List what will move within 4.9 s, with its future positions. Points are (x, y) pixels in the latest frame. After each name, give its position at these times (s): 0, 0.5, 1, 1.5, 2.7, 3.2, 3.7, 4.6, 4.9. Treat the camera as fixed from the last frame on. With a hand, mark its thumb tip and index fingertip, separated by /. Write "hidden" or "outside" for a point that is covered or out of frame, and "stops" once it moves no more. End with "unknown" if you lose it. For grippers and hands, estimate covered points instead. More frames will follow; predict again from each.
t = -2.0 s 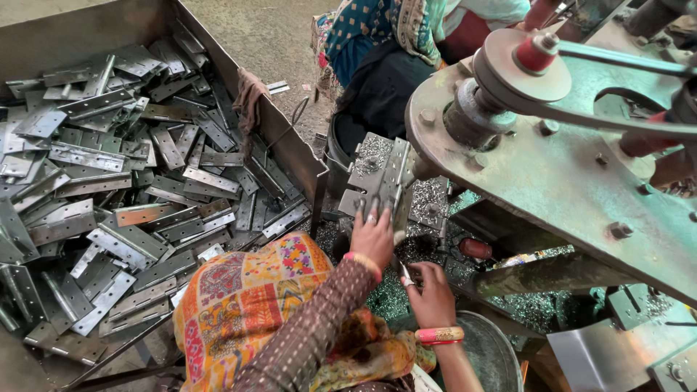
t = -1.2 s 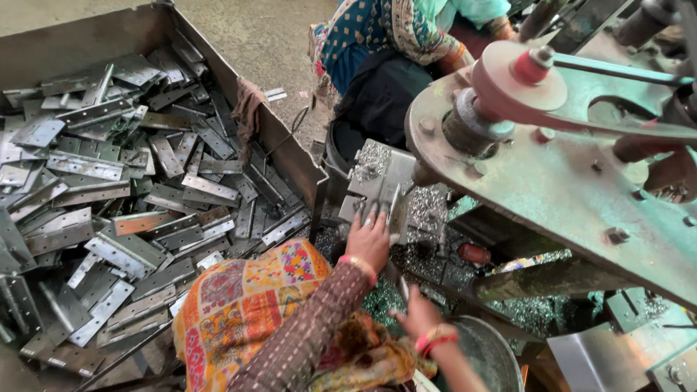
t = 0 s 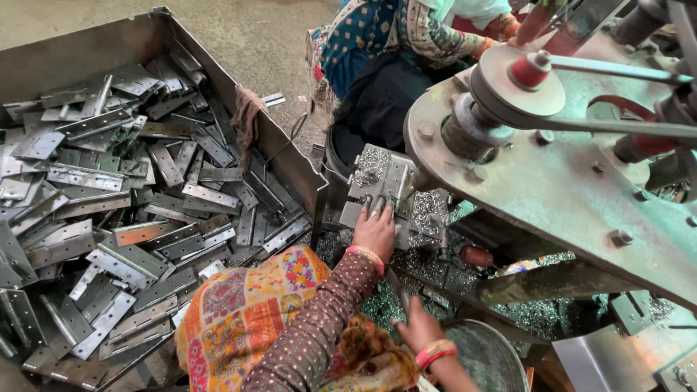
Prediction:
steel hinge: (400, 183) (396, 174) (397, 248) (386, 210) (397, 204) (394, 203) (400, 182) stops
metal drill press lever: (402, 296) (397, 302) (418, 296) (418, 296) (410, 286) (400, 307) (400, 304) (424, 306) (417, 292)
left hand: (395, 225)/(391, 213) (395, 209)/(389, 202) (389, 271)/(392, 255) (397, 232)/(395, 219) (396, 232)/(387, 216) (393, 238)/(386, 224) (397, 226)/(393, 212) (350, 235)/(350, 228) (183, 226)/(184, 220)
right hand: (394, 317)/(413, 307) (386, 321)/(405, 310) (430, 275)/(456, 260) (434, 276)/(460, 261) (397, 307)/(418, 296) (390, 325)/(410, 311) (388, 325)/(406, 314) (425, 297)/(432, 283) (433, 285)/(440, 279)

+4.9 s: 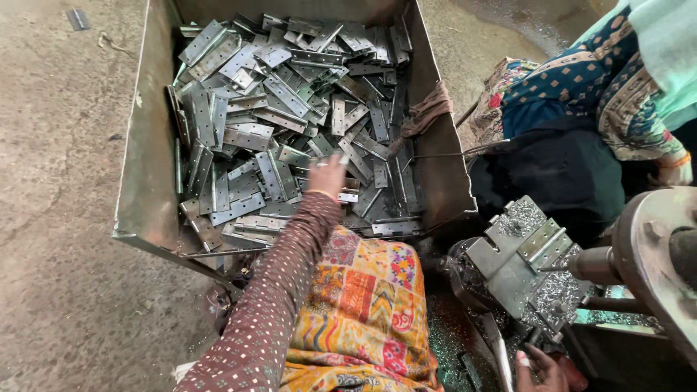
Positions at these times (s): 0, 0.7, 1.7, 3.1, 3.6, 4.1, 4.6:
steel hinge: (276, 174) (387, 177) (526, 266) (530, 251) (538, 250) (546, 240) (546, 228)
metal drill press lever: (498, 348) (505, 344) (507, 335) (487, 337) (494, 334) (480, 339) (473, 339)
left hand: (340, 170)/(342, 165) (391, 183)/(404, 169) (523, 292)/(515, 268) (511, 281)/(511, 266) (513, 279)/(515, 265) (515, 271)/(518, 260) (518, 261)/(513, 259)
right hand: (520, 354)/(530, 353) (515, 344)/(527, 339) (512, 340)/(524, 333) (467, 351)/(489, 354) (469, 346)/(495, 348) (462, 353)/(485, 353) (452, 348)/(472, 355)

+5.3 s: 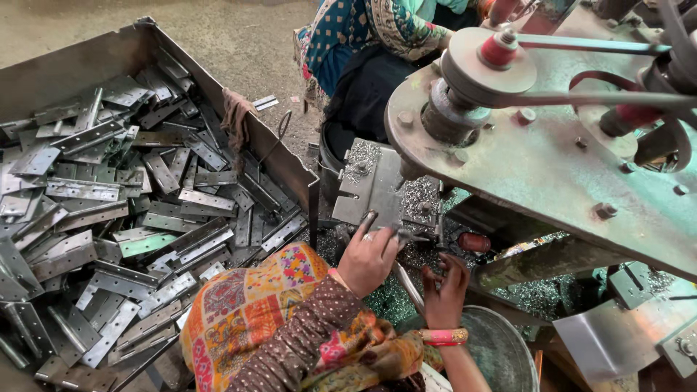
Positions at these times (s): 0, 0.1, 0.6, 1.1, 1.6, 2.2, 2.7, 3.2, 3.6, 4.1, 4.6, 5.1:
steel hinge: (394, 232) (391, 222) (365, 207) (388, 206) (389, 187) (392, 180) (387, 178) (396, 173) (384, 172) stops
steel hinge: (200, 242) (200, 242) (200, 242) (200, 242) (200, 242) (200, 242) (200, 242) (200, 242) (180, 256) (207, 221) (373, 210) (383, 199)
metal drill press lever: (407, 285) (407, 285) (407, 285) (400, 290) (407, 270) (408, 272) (403, 286) (408, 301) (407, 287) (401, 283) (399, 277) (396, 276)
left hand: (394, 249)/(393, 242) (403, 235)/(401, 226) (377, 230)/(358, 213) (390, 224)/(382, 213) (385, 218)/(383, 206) (394, 221)/(387, 210) (390, 219)/(384, 209) (384, 223)/(384, 213) (216, 224)/(218, 199) (217, 221)/(213, 202) (387, 229)/(369, 210) (392, 210)/(382, 200)
right hand: (426, 270)/(442, 254) (425, 269)/(439, 253) (422, 270)/(435, 256) (398, 305)/(419, 279) (397, 296)/(417, 284) (398, 297)/(417, 285) (393, 304)/(413, 290) (397, 319)/(416, 309) (417, 296)/(424, 274) (408, 295)/(417, 278) (400, 283)/(410, 269) (397, 280)/(405, 267)

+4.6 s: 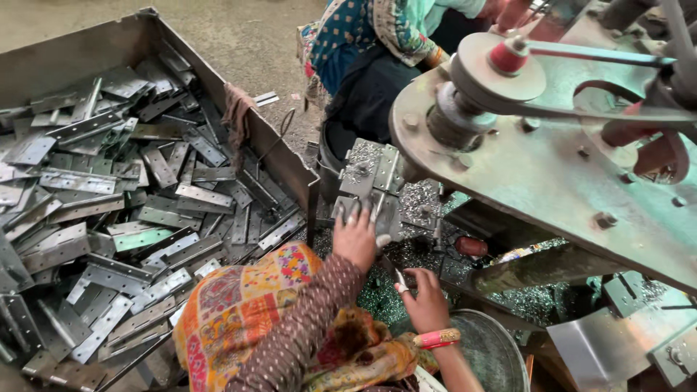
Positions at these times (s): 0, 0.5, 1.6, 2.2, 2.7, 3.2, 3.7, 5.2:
steel hinge: (377, 213) (385, 201) (387, 194) (389, 182) (390, 175) (385, 210) (382, 226) (388, 197)
metal drill press lever: (399, 281) (396, 280) (393, 298) (392, 300) (391, 302) (403, 289) (403, 289) (402, 282)
left hand: (389, 233)/(370, 212) (393, 213)/(383, 201) (380, 230)/(378, 216) (387, 221)/(384, 210) (383, 213)/(381, 206) (379, 262)/(376, 251) (398, 239)/(388, 234) (384, 226)/(383, 210)
right hand: (399, 287)/(409, 272) (396, 283)/(405, 270) (385, 317)/(400, 311) (383, 317)/(398, 310) (386, 320)/(400, 308) (407, 277)/(428, 259) (430, 279)/(448, 265) (393, 299)/(411, 292)

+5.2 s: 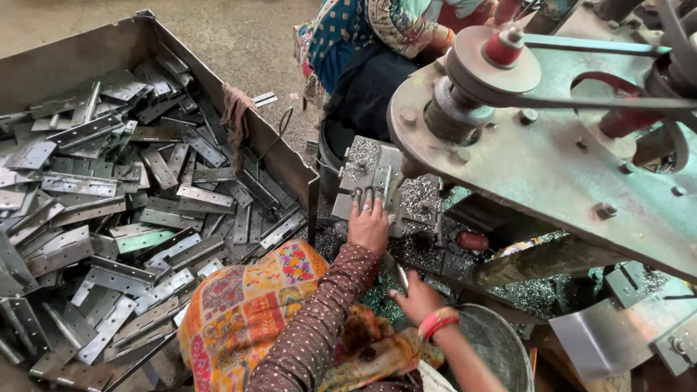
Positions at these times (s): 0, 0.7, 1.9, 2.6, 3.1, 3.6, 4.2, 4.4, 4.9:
steel hinge: (384, 193) (386, 181) (389, 166) stops
steel hinge: (117, 275) (117, 275) (117, 275) (181, 230) (375, 211) (387, 213) stops
metal drill press lever: (401, 278) (394, 291) (420, 284) (411, 283) (405, 280) (407, 279) (397, 292) (396, 293) (392, 301)
left hand: (381, 222)/(380, 206) (383, 217)/(381, 206) (244, 235)/(236, 229) (175, 227)/(150, 212) (386, 225)/(364, 208) (405, 229)/(384, 210) (390, 217)/(385, 208) (385, 218)/(383, 209) (382, 230)/(379, 218)
right hand: (392, 294)/(410, 287) (387, 307)/(406, 295) (428, 263)/(445, 249) (416, 276)/(428, 260) (409, 271)/(419, 255) (410, 270)/(423, 253) (395, 300)/(411, 282) (388, 307)/(404, 296) (386, 315)/(402, 306)

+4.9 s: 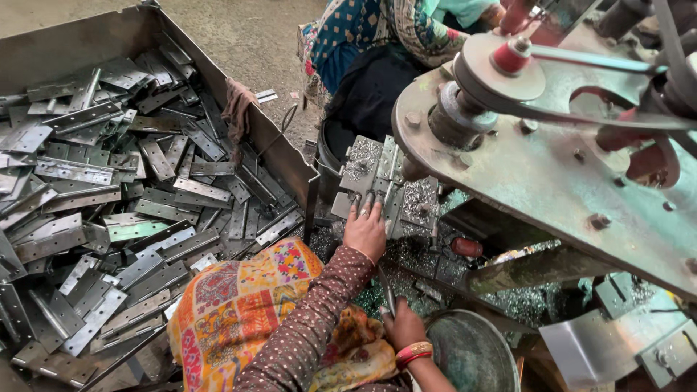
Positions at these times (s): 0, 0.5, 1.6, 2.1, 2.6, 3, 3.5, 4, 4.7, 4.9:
steel hinge: (384, 206) (390, 188) (392, 182) (393, 174) (394, 161) (388, 219) (391, 193) (375, 201) (388, 202) (388, 199)
metal drill press lever: (389, 297) (400, 277) (404, 272) (398, 284) (394, 287) (410, 283) (410, 283) (410, 283) (392, 290) (402, 275)
left hand: (382, 226)/(380, 214) (389, 212)/(385, 199) (387, 215)/(385, 204) (391, 211)/(388, 207) (389, 198)/(385, 195) (384, 251)/(382, 233) (406, 204)/(400, 199) (376, 220)/(361, 201) (382, 225)/(379, 214) (384, 222)/(381, 208)
right hand: (382, 310)/(398, 303) (390, 292)/(409, 282) (393, 291)/(410, 280) (392, 299)/(409, 287) (383, 309)/(401, 300) (417, 266)/(441, 250) (427, 266)/(450, 250) (423, 265)/(440, 252) (384, 308)/(403, 294) (389, 291)/(408, 280)

